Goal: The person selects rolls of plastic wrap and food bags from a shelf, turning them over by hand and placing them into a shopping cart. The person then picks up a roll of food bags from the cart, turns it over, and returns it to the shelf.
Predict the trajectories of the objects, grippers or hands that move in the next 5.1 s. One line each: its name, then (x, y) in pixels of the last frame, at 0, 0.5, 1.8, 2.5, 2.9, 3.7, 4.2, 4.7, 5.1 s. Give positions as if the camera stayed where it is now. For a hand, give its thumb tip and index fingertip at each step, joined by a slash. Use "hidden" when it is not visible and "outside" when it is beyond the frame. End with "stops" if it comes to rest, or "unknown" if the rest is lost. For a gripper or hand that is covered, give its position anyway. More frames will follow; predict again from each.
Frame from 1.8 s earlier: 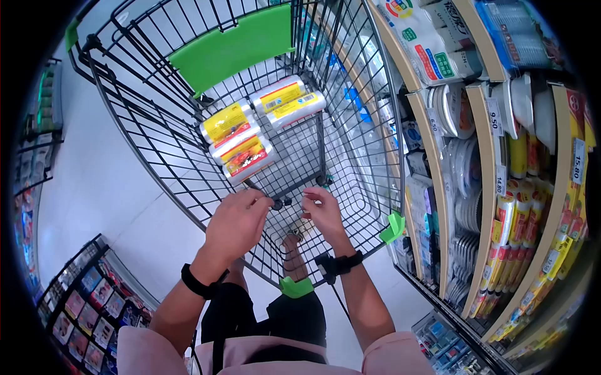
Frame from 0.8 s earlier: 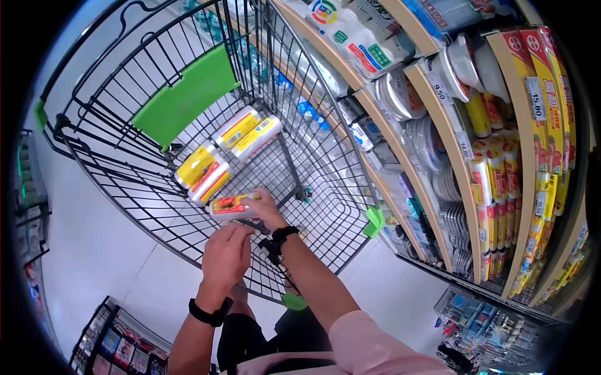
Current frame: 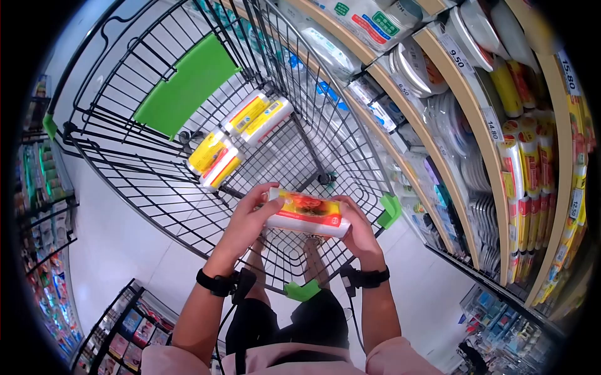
yellow-labeled food bag roll: (307, 213) (350, 206) (422, 203) (441, 207) (445, 200) (445, 207) (458, 194) (465, 190) (498, 135)
left hand: (278, 199)/(279, 185) (300, 181)/(314, 189) (406, 222)/(397, 179) (439, 223)/(444, 182) (420, 208)/(403, 184) (420, 215)/(415, 179) (428, 207)/(435, 167) (422, 195)/(446, 202) (406, 198)/(427, 177)
right hand: (340, 206)/(331, 198) (368, 222)/(372, 189) (441, 204)/(423, 188) (436, 203)/(418, 186) (451, 205)/(440, 184) (425, 211)/(446, 196) (462, 218)/(473, 180) (455, 211)/(465, 170) (497, 162)/(517, 137)

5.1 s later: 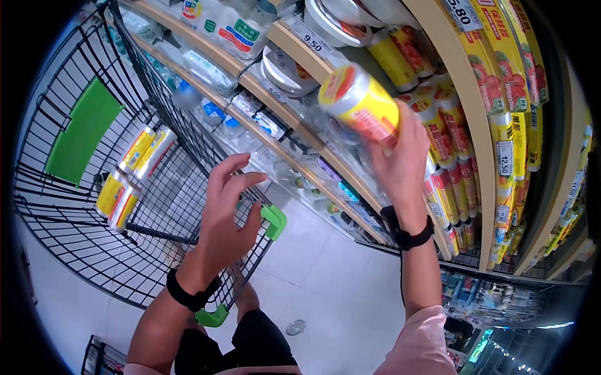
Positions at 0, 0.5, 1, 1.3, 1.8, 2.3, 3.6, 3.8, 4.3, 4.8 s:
yellow-labeled food bag roll: (364, 108) (391, 60) (383, 63) (387, 72) stops
yellow-labeled food bag roll: (123, 207) (123, 207) (123, 207) (123, 207) (123, 207) (126, 211) (276, 216) (307, 212) (344, 214) (342, 213)
left hand: (257, 205)/(264, 178) (237, 231)/(233, 202) (203, 229)/(198, 212) (172, 234)/(170, 225) (125, 261)/(122, 252) (128, 277)/(126, 270) (228, 185)/(241, 193) (256, 177)/(270, 194) (316, 244)/(312, 181) (317, 239)/(307, 194)
right hand: (375, 139)/(393, 103) (397, 88)/(402, 79) (393, 87)/(401, 74) (313, 144)/(308, 130) (162, 226)/(160, 216) (129, 210)/(142, 186) (336, 218)/(314, 190) (350, 226)/(340, 192) (374, 222)/(358, 191) (372, 236)/(358, 193)

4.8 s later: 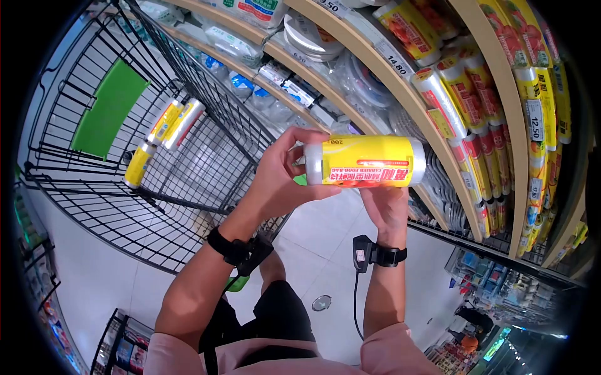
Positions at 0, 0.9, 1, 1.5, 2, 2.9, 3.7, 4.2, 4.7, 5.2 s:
yellow-labeled food bag roll: (364, 161) (383, 169) (395, 167) (370, 156) (337, 163) (418, 27) (392, 35) (399, 42) stops
yellow-labeled food bag roll: (139, 164) (139, 164) (139, 164) (139, 164) (139, 164) (139, 164) (139, 164) (139, 164) (139, 164) (150, 178)
left hand: (338, 189)/(327, 140) (373, 193)/(379, 131) (388, 185)/(397, 122) (341, 184)/(342, 132) (307, 187)/(306, 137) (182, 210)/(178, 191) (154, 226)/(151, 215) (150, 225)/(146, 217) (127, 227)/(117, 216) (131, 226)/(120, 216)
right hand: (397, 191)/(384, 148) (383, 183)/(382, 140) (379, 179)/(376, 144) (388, 176)/(391, 130) (352, 194)/(374, 133) (408, 45)/(442, 34) (390, 44)/(396, 19) (194, 161)/(188, 146) (148, 159)/(133, 150) (151, 172)/(147, 166)

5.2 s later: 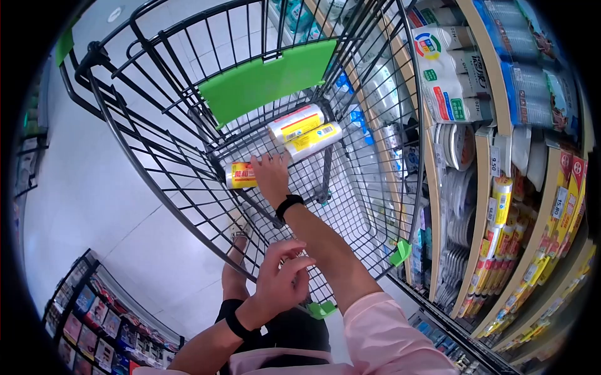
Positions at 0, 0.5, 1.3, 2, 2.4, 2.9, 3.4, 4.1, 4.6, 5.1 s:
yellow-labeled food bag roll: (254, 173) (329, 191) (447, 255) (456, 272) (450, 266) (448, 267) (459, 259) (518, 195) stops
left hand: (300, 263)/(310, 258) (303, 256)/(310, 251) (432, 275)/(437, 243) (456, 289)/(476, 264) (439, 279)/(459, 256) (432, 272)/(435, 251) (440, 247)/(439, 237) (436, 256)/(434, 250) (424, 248)/(422, 245) (333, 230)/(338, 239)
right hand: (260, 169)/(258, 160) (320, 215)/(327, 185) (457, 268)/(451, 244) (453, 268)/(448, 250) (461, 277)/(459, 257) (445, 291)/(465, 258) (470, 271)/(466, 253) (524, 211)/(521, 201) (516, 210)/(512, 204) (396, 214)/(390, 206)

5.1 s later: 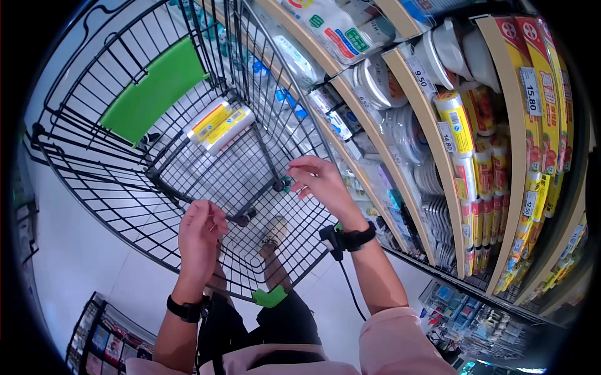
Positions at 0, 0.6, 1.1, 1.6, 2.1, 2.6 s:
slim yellow-labeled food bag roll: (228, 129) (228, 129) (224, 147) (265, 171) (364, 187) (405, 195)
left hand: (201, 201)/(212, 210) (187, 216)/(194, 218) (193, 218)/(198, 218) (219, 210)/(222, 203) (334, 206)/(330, 174) (385, 183)/(379, 167)
right hand: (295, 170)/(291, 165) (218, 137)/(226, 144) (220, 148)/(222, 153) (261, 192)/(257, 169) (397, 192)/(377, 176) (432, 211)/(424, 189)

